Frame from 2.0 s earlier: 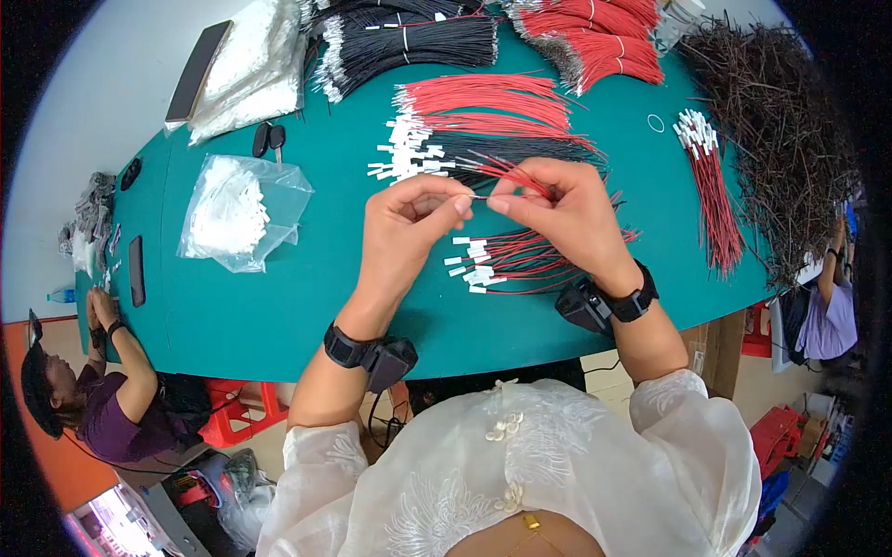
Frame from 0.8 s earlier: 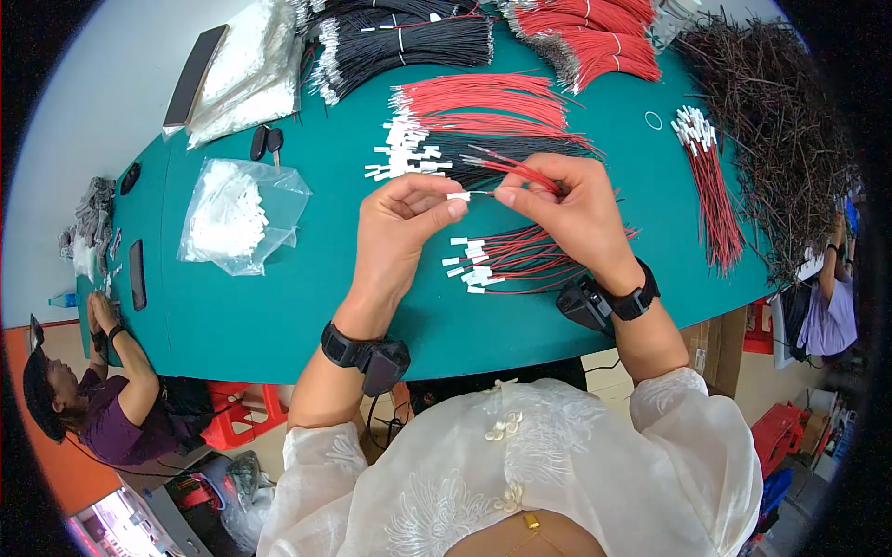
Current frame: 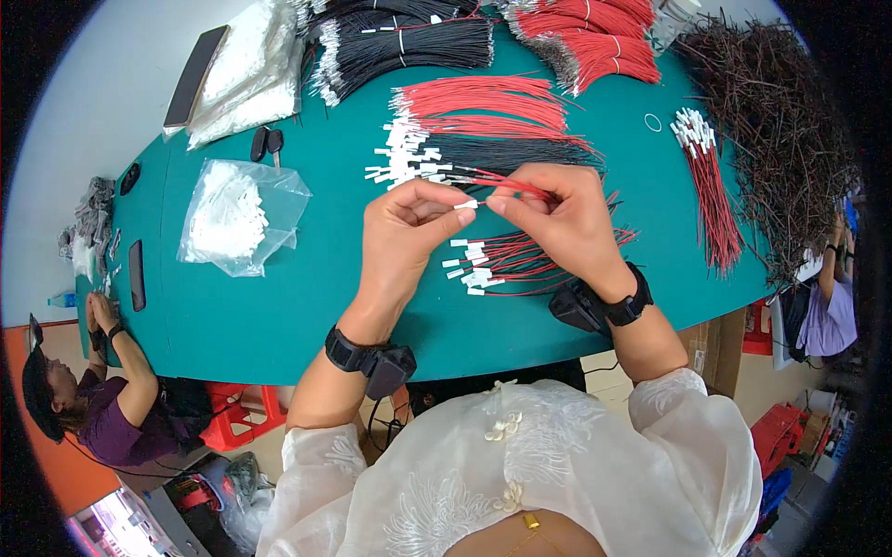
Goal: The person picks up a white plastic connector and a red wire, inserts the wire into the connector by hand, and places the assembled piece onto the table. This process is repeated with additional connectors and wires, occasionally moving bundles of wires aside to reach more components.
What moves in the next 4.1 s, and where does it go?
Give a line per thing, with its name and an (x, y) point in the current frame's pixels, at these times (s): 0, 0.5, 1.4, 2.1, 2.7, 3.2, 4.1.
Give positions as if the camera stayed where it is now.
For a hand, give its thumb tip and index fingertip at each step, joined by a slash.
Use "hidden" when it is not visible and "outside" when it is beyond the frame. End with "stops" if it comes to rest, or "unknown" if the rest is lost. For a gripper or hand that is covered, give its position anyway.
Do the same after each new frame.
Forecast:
bunch of red wires: (521, 187) (518, 195) (521, 197) (539, 166) (523, 175) (536, 178) (534, 185)
white connector with wire lead: (467, 205) (471, 208) (468, 210) (459, 245) stops
left hand: (468, 214)/(460, 195) (470, 221)/(464, 202) (471, 213)/(465, 199) (445, 219)/(439, 210) (439, 193)/(435, 187) (440, 188)/(446, 176) (454, 199)/(460, 186)
right hand: (495, 206)/(505, 201) (497, 207)/(506, 203) (503, 205)/(509, 205) (530, 169)/(533, 177) (508, 183)/(503, 183) (504, 193)/(506, 184) (505, 196)/(508, 183)

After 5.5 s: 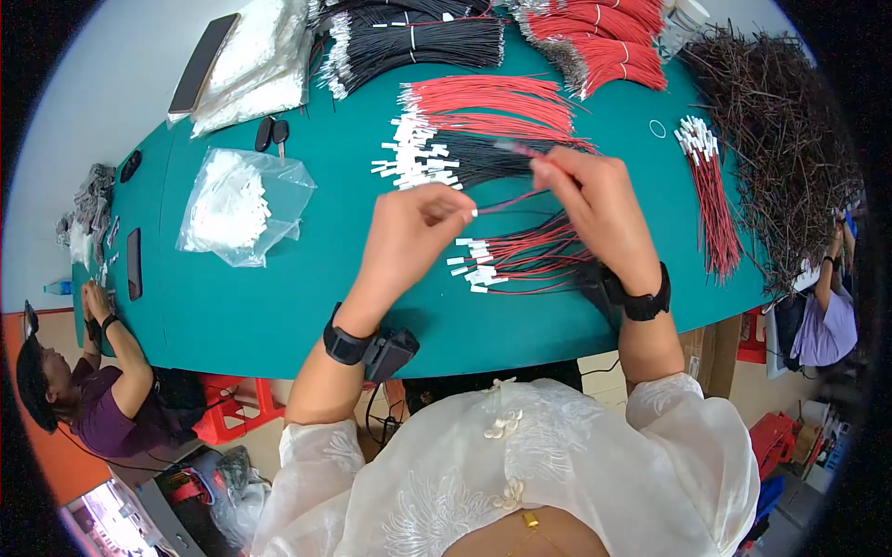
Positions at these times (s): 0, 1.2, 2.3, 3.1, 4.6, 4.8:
bunch of red wires: (544, 159) (545, 179) (541, 183) (547, 177) (535, 192) (535, 194)
white connector with wire lead: (471, 213) (474, 231) stops
left hand: (469, 216)/(470, 205) (463, 196)/(468, 189) (470, 201)/(469, 194) (463, 194)/(465, 182) (473, 211)/(469, 193) (473, 211)/(469, 195)
right hand: (539, 171)/(541, 176) (514, 192)/(511, 193) (506, 202)/(509, 195) (516, 188)/(519, 181) (510, 199)/(510, 188) (514, 202)/(509, 189)

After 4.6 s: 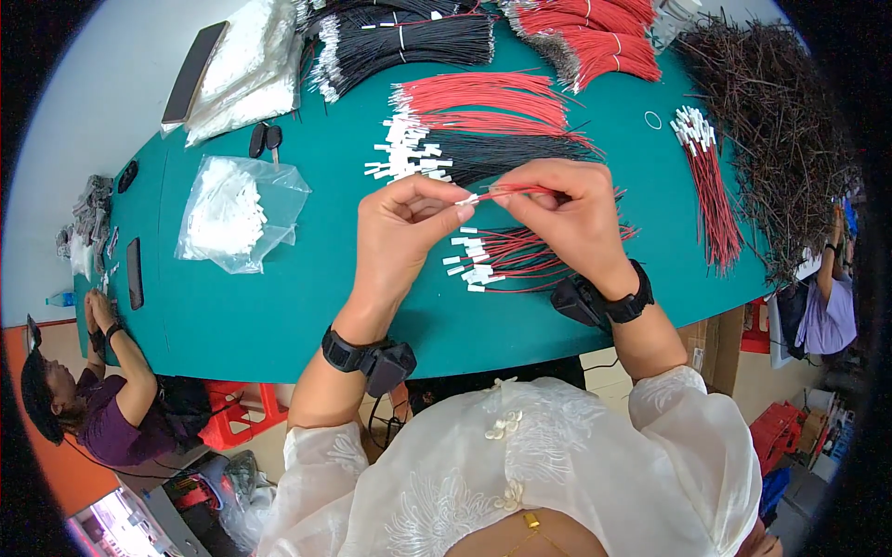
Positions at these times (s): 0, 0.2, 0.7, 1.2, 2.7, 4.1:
bunch of red wires: (530, 189) (530, 191) (529, 190) (526, 189) (524, 177) (537, 165)
left hand: (468, 210)/(462, 192) (467, 210)/(463, 194) (466, 212)/(463, 195) (470, 208)/(465, 194) (446, 182)/(447, 172) (457, 191)/(457, 175)
right hand: (505, 197)/(504, 186) (509, 199)/(503, 187) (503, 200)/(499, 187) (500, 195)/(502, 190) (504, 185)/(496, 182) (512, 176)/(515, 172)

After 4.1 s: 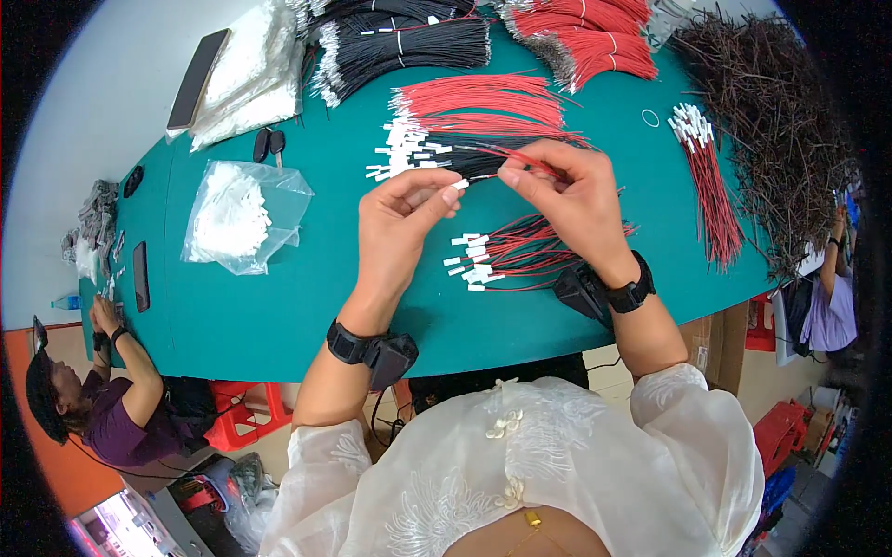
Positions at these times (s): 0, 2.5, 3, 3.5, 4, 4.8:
bunch of red wires: (532, 164) (524, 170) (520, 175) (515, 179) (513, 171) (497, 187)
white connector with wire lead: (460, 184) (466, 192) (463, 192) (469, 195) (472, 204) hidden
left hand: (455, 191)/(455, 176) (455, 190)/(468, 186) (453, 190)/(465, 186) (461, 194)/(471, 190) (465, 205)/(469, 202) (446, 189)/(448, 179)

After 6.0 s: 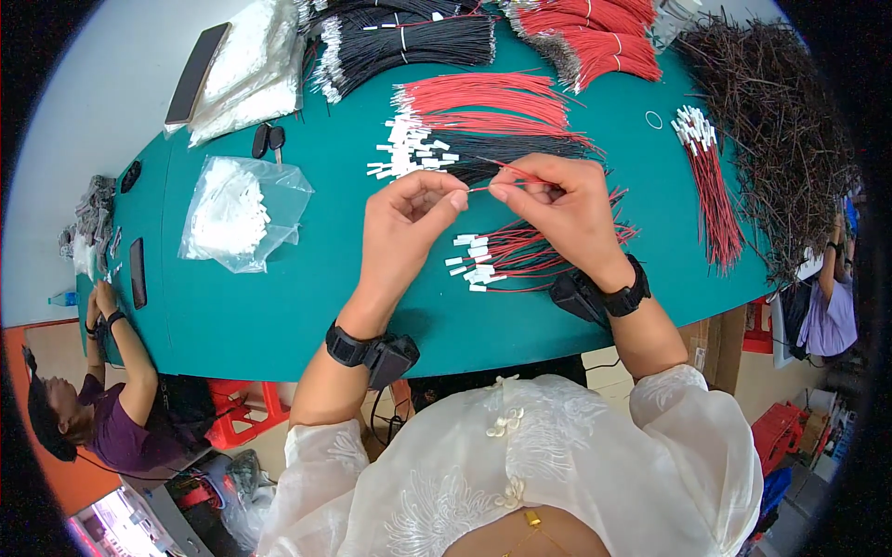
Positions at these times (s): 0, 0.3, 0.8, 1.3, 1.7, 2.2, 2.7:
white connector with wire lead: (463, 194) (464, 196) (468, 197) (429, 200) (439, 184) (452, 189) (448, 185)
left hand: (460, 194)/(462, 190) (464, 195)/(461, 193) (467, 200)/(463, 197) (413, 208)/(411, 193) (433, 190)/(432, 182) (443, 192)/(450, 184) (445, 191)/(437, 172)

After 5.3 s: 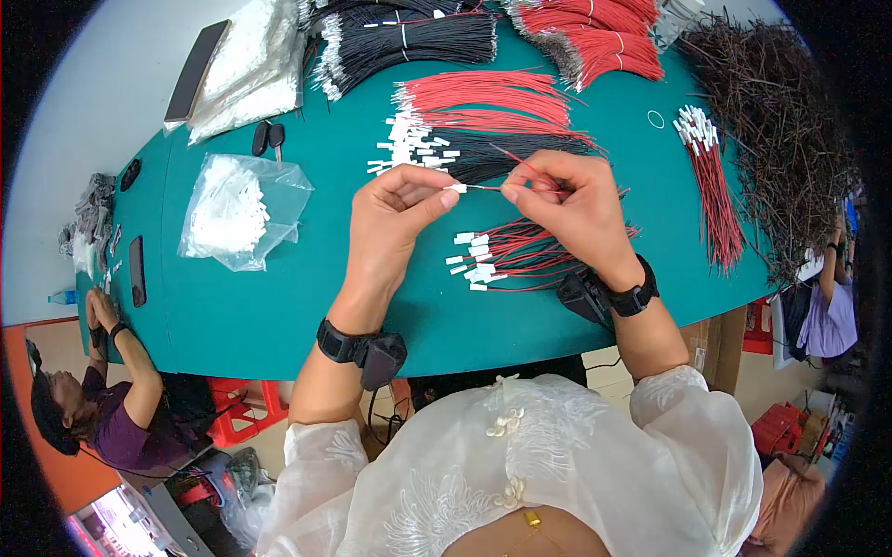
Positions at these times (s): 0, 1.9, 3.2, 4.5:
bunch of red wires: (538, 174) (536, 178) (524, 190) (488, 184)
white connector with wire lead: (456, 188) (461, 194) (470, 201) hidden
left hand: (453, 196)/(447, 178) (457, 199)/(451, 181) (465, 207)/(461, 193) (466, 195)/(463, 187)
right hand: (510, 192)/(515, 188) (507, 198)/(514, 193) (496, 203)/(501, 197) (495, 195)/(505, 198)

